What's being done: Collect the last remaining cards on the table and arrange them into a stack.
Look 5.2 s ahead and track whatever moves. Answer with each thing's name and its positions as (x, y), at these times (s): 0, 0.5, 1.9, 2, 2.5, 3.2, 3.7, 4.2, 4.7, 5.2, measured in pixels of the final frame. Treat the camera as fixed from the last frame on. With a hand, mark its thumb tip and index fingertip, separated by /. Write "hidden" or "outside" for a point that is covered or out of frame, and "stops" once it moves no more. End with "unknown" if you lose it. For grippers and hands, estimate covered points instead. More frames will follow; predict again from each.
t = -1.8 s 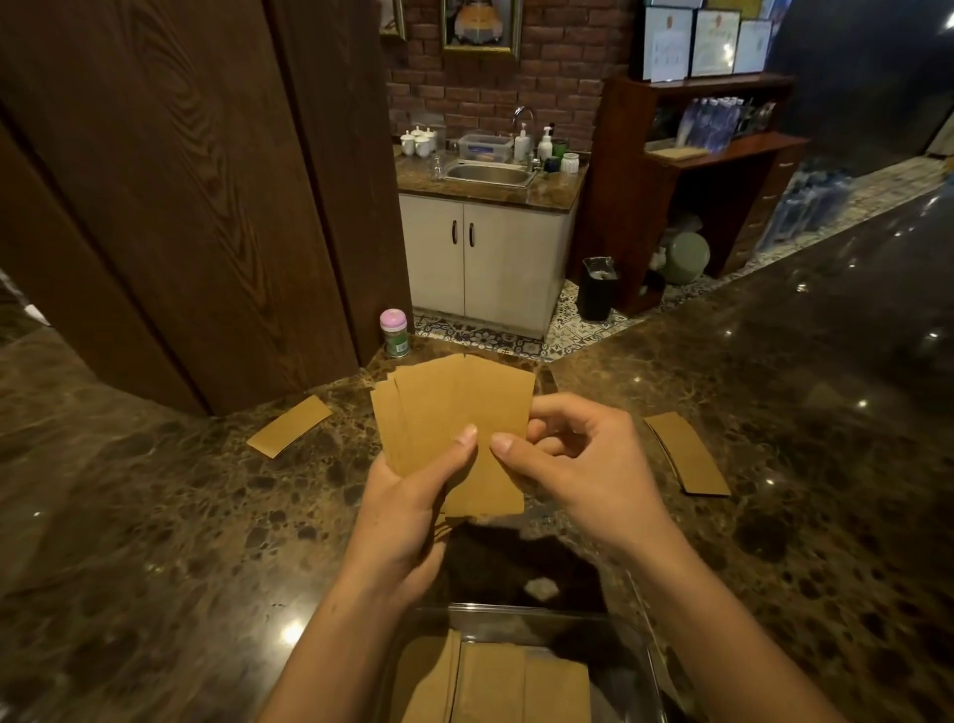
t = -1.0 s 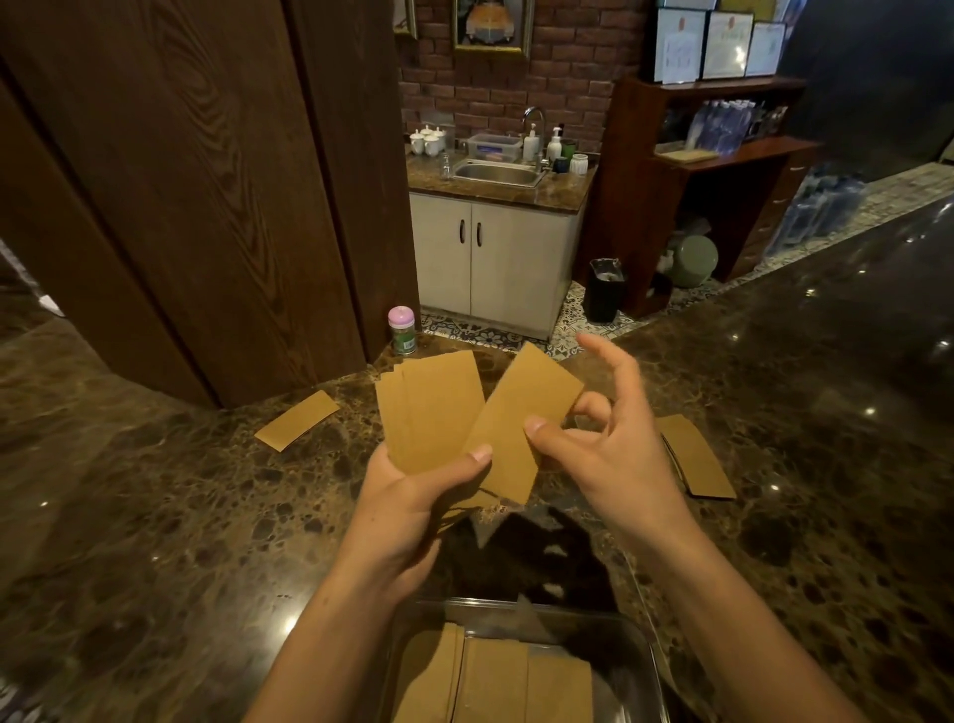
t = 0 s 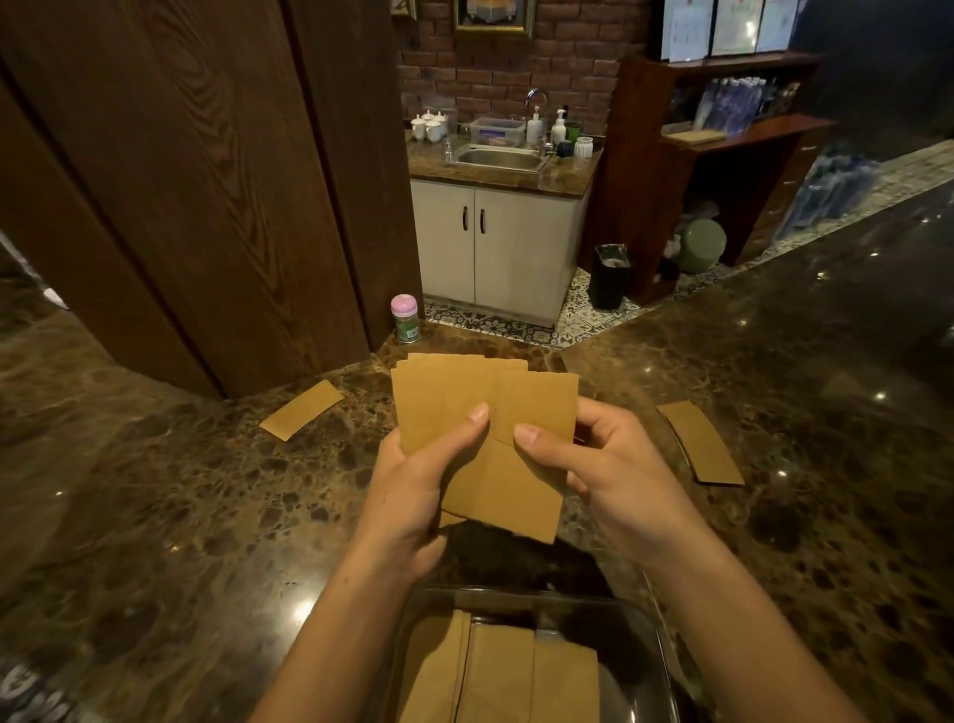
thick stack of brown cardboard cards: (484, 435) (472, 446) (495, 444) (493, 445) (490, 432) (493, 442) (521, 438) (533, 440) (514, 426) (500, 443)
left hand: (485, 414)/(471, 393) (446, 401)/(488, 402) (485, 428)/(469, 397) (479, 425)/(460, 396) (474, 434)/(444, 397) (468, 420)/(452, 390) (500, 429)/(465, 389) (497, 434)/(502, 415) (480, 432)/(449, 403) (476, 424)/(452, 390)
right hand: (525, 431)/(508, 403) (546, 478)/(518, 447) (539, 452)/(535, 412) (539, 454)/(533, 416) (556, 451)/(551, 416) (573, 440)/(559, 403) (538, 438)/(540, 407) (558, 424)/(555, 393) (567, 415)/(568, 386) (545, 450)/(539, 421)

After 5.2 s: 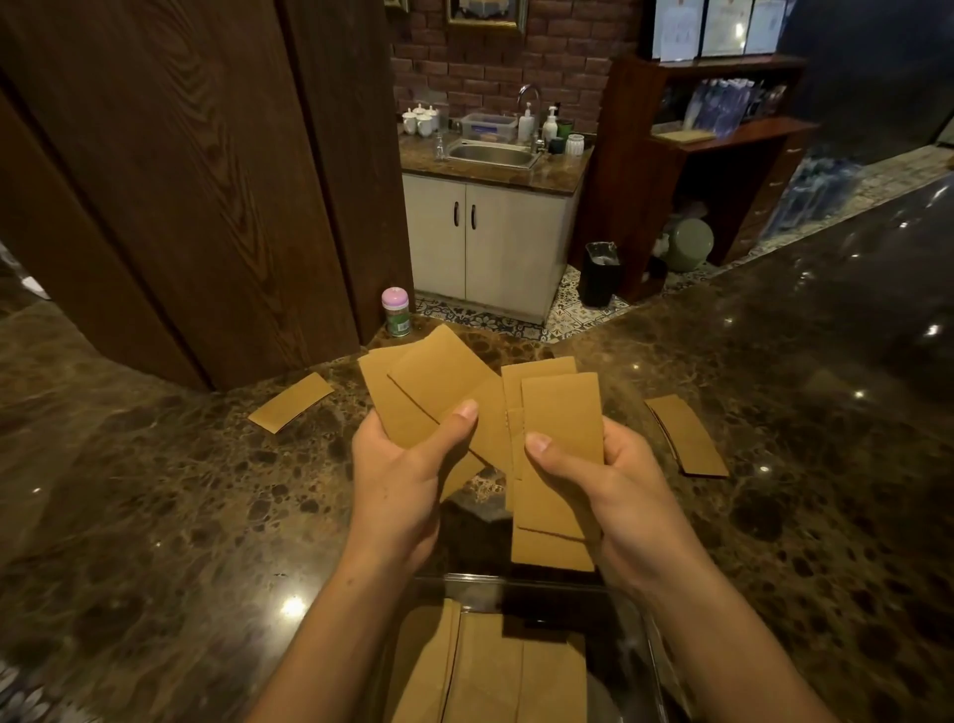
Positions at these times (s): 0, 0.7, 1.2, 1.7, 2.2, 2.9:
thick stack of brown cardboard cards: (492, 432) (521, 430) (518, 424) (524, 426) (505, 435) (527, 416)
left hand: (468, 413)/(444, 380) (478, 427)/(491, 398) (476, 426)/(475, 386) (501, 447)/(480, 407) (474, 401)/(453, 365) (492, 427)/(485, 378)
right hand: (535, 439)/(530, 410) (559, 398)/(552, 372) (566, 403)/(556, 369) (579, 389)/(564, 356) (543, 429)/(527, 400) (566, 388)/(554, 361)

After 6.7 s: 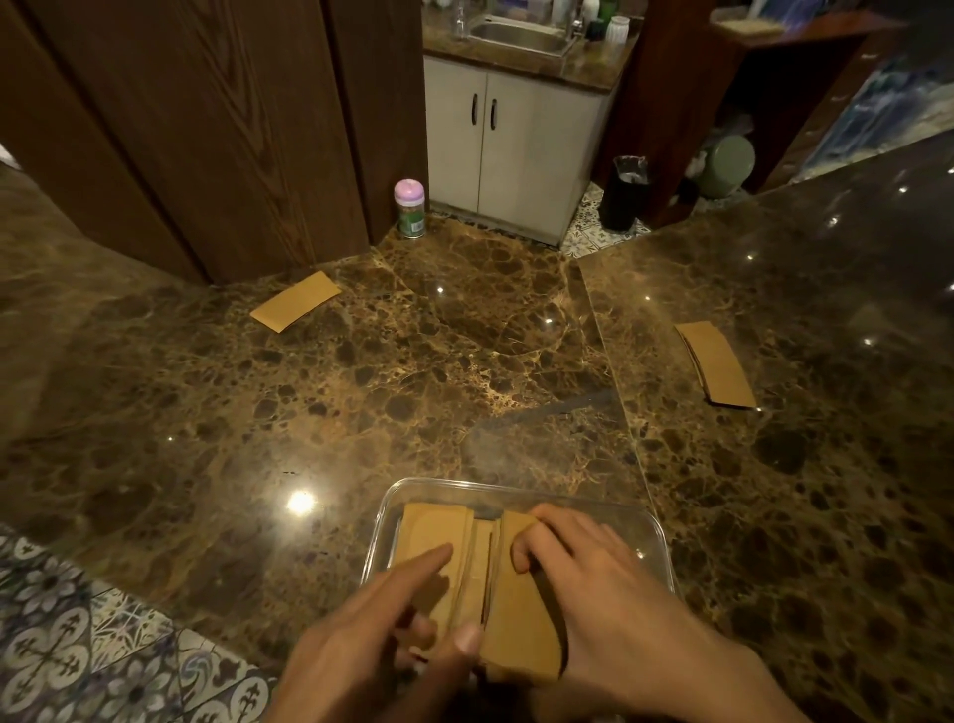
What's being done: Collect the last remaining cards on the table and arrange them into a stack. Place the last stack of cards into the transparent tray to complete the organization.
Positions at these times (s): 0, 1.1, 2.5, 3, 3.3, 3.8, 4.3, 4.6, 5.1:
thick stack of brown cardboard cards: (522, 599) (476, 572) (496, 571) (496, 571) (496, 571) (496, 571) (496, 571) (496, 571) (504, 573)
flat brown cardboard card: (295, 301) (295, 301) (466, 312) (569, 443) (618, 583) (595, 613) (593, 595) stops
left hand: outside/(500, 598) (473, 664)/(426, 623) (471, 362)/(481, 328) (553, 404)/(531, 300) (558, 496)/(548, 389) (496, 706)/(501, 612) (445, 702)/(493, 608) (469, 698)/(495, 602) (469, 703)/(491, 607)
right hand: (499, 699)/(498, 566) (451, 667)/(465, 546) (506, 349)/(505, 290) (521, 536)/(562, 308) (553, 653)/(534, 454) (544, 676)/(545, 548) (550, 664)/(542, 546) (542, 657)/(538, 543) (514, 617)/(533, 546)

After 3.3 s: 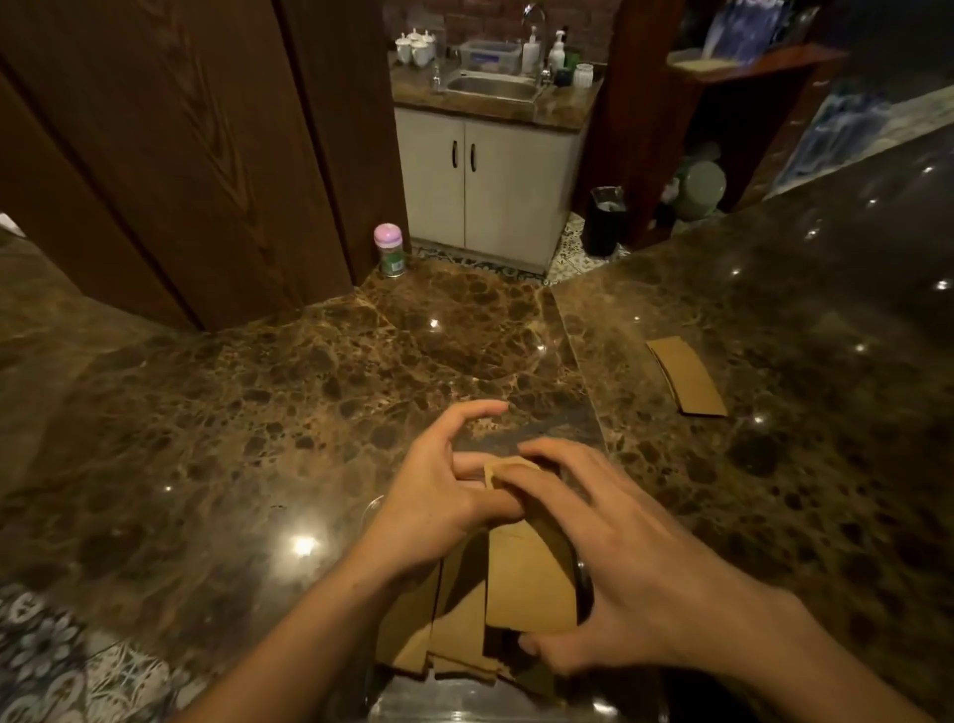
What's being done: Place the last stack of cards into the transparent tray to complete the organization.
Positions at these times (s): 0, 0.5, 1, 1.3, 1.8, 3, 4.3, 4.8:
thick stack of brown cardboard cards: (462, 611) (462, 611) (462, 611) (462, 611) (482, 588) (479, 582) (445, 457) (376, 409)
flat brown cardboard card: (529, 559) (538, 603) (530, 583) stops
left hand: (522, 506)/(508, 405) (477, 721)/(480, 627) outside/(474, 624) (453, 717)/(475, 618) (452, 721)/(471, 623) (471, 697)/(473, 622) (454, 406)/(471, 356) (343, 339)/(380, 331)
right hand: (517, 655)/(488, 464) (522, 686)/(522, 562) (533, 677)/(521, 561) (524, 671)/(517, 558) (490, 630)/(510, 560) (473, 634)/(505, 579) (491, 586)/(486, 577) (548, 597)/(535, 592)

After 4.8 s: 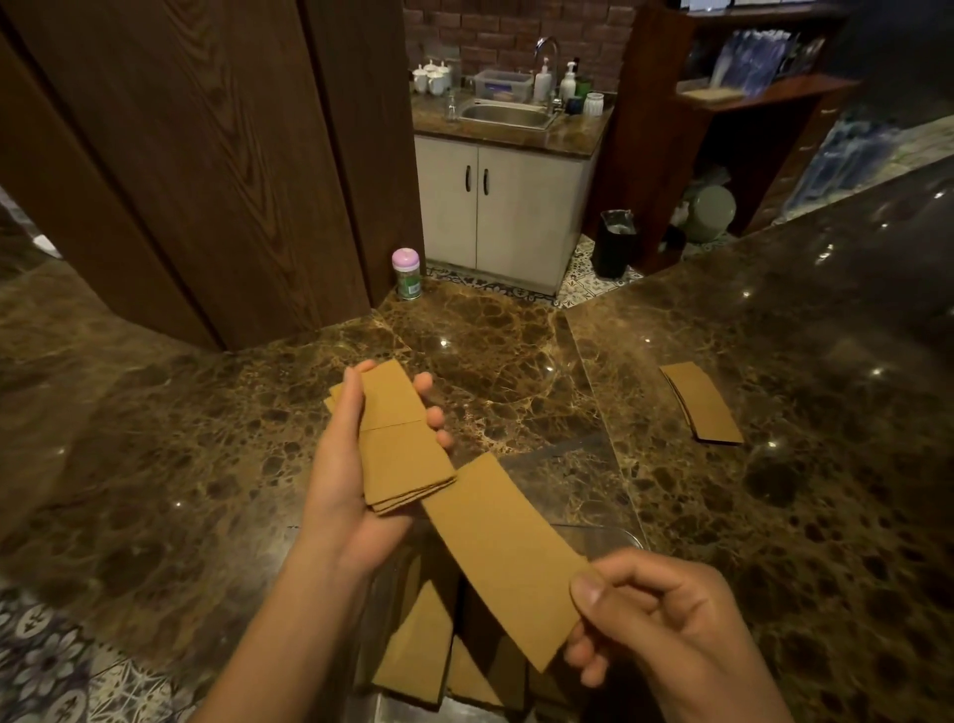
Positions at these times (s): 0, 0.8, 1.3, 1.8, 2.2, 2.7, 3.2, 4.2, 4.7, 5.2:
thick stack of brown cardboard cards: (398, 435) (473, 552) (484, 529) (524, 572) (503, 543) (527, 615) (484, 636) (499, 606) stops
thin stack of curved brown cards: (702, 402) (702, 402) (702, 402) (702, 402) (702, 402) (702, 402) (702, 402) (694, 377) (683, 382) (608, 447)
left hand: (368, 367)/(404, 360) (467, 439)/(511, 445) (509, 481)/(498, 419) (525, 490)/(555, 466) (474, 435)/(540, 446) (453, 490)/(457, 448) (428, 563)/(428, 510) (473, 503)/(465, 475) (580, 470)/(575, 454) (610, 390)/(592, 409)
right hand: (574, 631)/(557, 624) (628, 472)/(594, 465) (587, 453)/(571, 424) (526, 496)/(510, 447) (502, 671)/(518, 531) (520, 717)/(516, 573) (483, 708)/(480, 595) (660, 384)/(690, 372) (663, 405)/(708, 393) (591, 427)/(605, 424)

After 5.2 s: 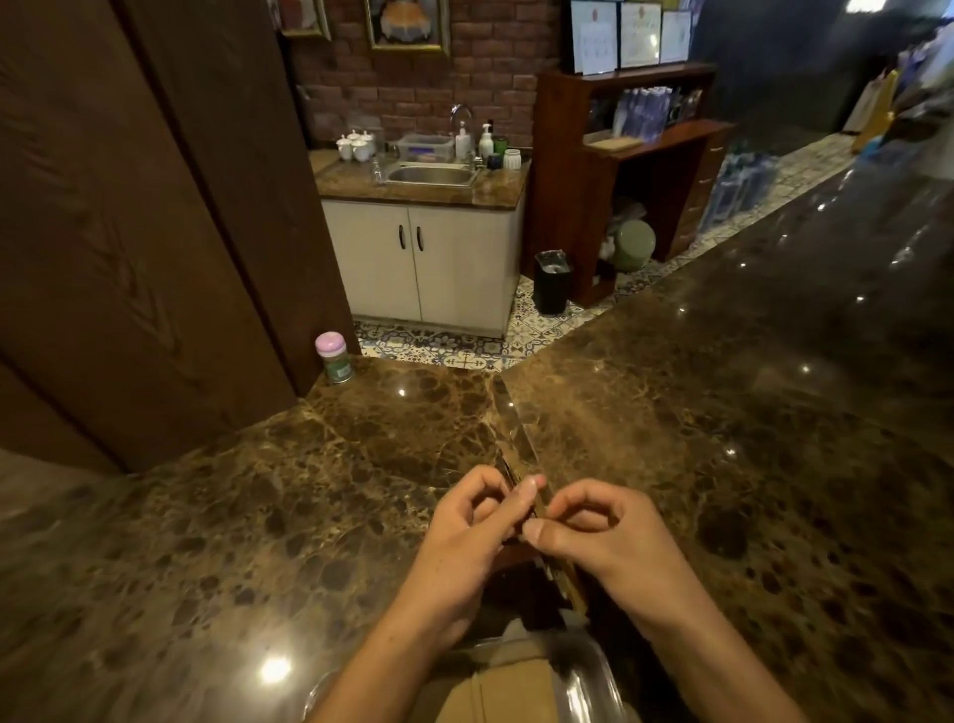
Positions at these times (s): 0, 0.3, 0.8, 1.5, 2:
thin stack of curved brown cards: (546, 549) (503, 585) (487, 650) outside outside
left hand: (538, 488)/(525, 507) (499, 521)/(475, 446) (470, 563)/(492, 517) outside outside
right hand: (525, 530)/(540, 521) outside/(495, 571) outside/(472, 613) outside/(486, 708) outside/(487, 722)

